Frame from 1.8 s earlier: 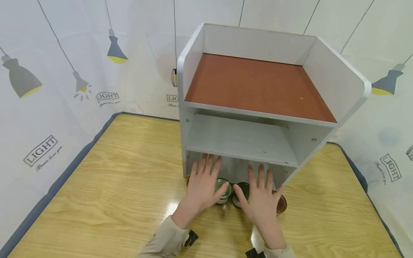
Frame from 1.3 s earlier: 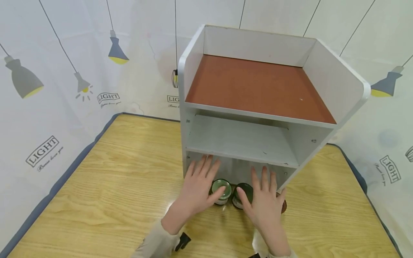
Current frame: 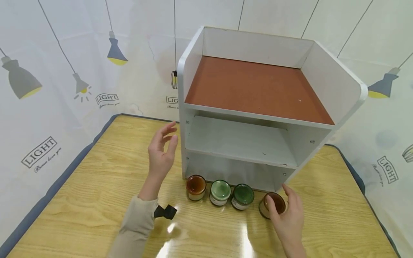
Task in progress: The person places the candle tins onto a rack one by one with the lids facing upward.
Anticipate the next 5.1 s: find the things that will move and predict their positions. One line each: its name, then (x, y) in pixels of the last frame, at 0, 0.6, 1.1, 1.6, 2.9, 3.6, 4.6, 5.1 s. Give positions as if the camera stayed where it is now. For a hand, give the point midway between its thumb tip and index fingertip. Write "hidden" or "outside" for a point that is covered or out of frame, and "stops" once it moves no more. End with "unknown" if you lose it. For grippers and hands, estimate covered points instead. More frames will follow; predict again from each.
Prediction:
amber candle jar with black lid: (272, 205) (272, 205) (273, 205) (274, 205) (274, 204) (280, 199) (290, 184) (298, 173)
left hand: (178, 130) (184, 120) stops
right hand: (272, 189) (273, 195) (270, 200) (270, 204) (269, 202) (275, 196) (283, 184) (291, 177)

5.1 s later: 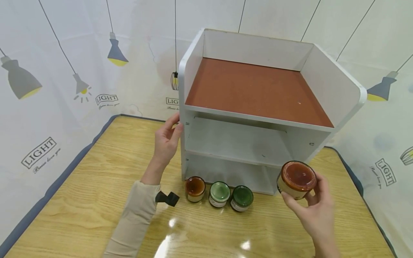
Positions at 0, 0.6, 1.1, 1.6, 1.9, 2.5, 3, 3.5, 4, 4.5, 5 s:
amber candle jar with black lid: (297, 181) (307, 172) (310, 165) (311, 152) (307, 147) (296, 129) (277, 112) (263, 100) (248, 91) (234, 85) (224, 82)
right hand: (290, 179) (302, 170) (308, 165) (312, 155) (309, 148) (300, 124) (275, 107) (258, 94) (244, 86) (229, 78) (219, 77)

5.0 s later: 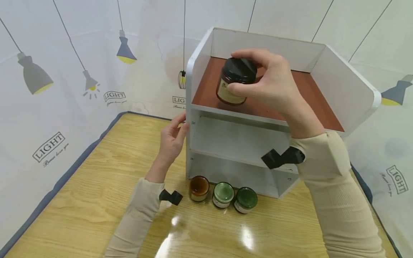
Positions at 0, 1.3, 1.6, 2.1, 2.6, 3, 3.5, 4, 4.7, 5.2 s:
amber candle jar with black lid: (236, 81) (220, 82) stops
right hand: (231, 76) (218, 78) (217, 78) (217, 79) (218, 75) (232, 72) (245, 79) (252, 91) (259, 107) (260, 122)

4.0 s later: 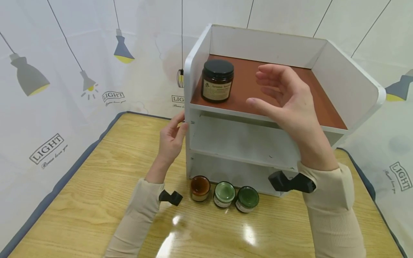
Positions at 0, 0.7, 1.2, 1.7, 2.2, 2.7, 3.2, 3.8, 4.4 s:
right hand: (252, 89) (258, 106) (261, 121) (262, 134) (263, 145) (261, 155) (255, 164) (250, 175) (248, 184)

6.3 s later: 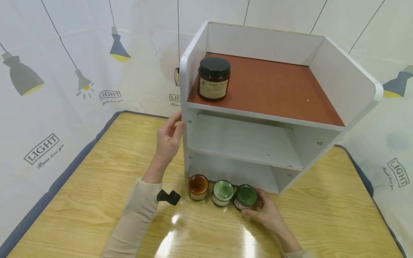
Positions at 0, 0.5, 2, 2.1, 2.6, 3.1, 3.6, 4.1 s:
dark green candle jar with black lid: (245, 197) (245, 197) (261, 190) (262, 189) (268, 185) (275, 175) (281, 165) (289, 149)
right hand: (244, 196) (244, 196) (258, 190) (259, 189) (264, 184) (270, 176) (275, 165) (286, 150)

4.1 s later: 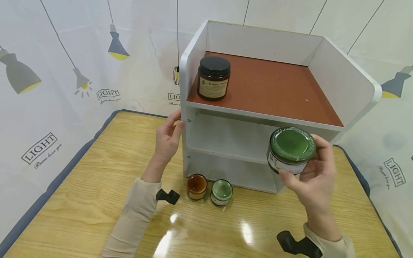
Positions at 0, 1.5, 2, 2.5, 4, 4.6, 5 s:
dark green candle jar with black lid: (290, 151) (302, 106) (298, 88) (287, 83) (258, 82) (253, 82) (251, 82)
right hand: (286, 151) (310, 100) (305, 82) (286, 74) (257, 75) (252, 77) (250, 76)

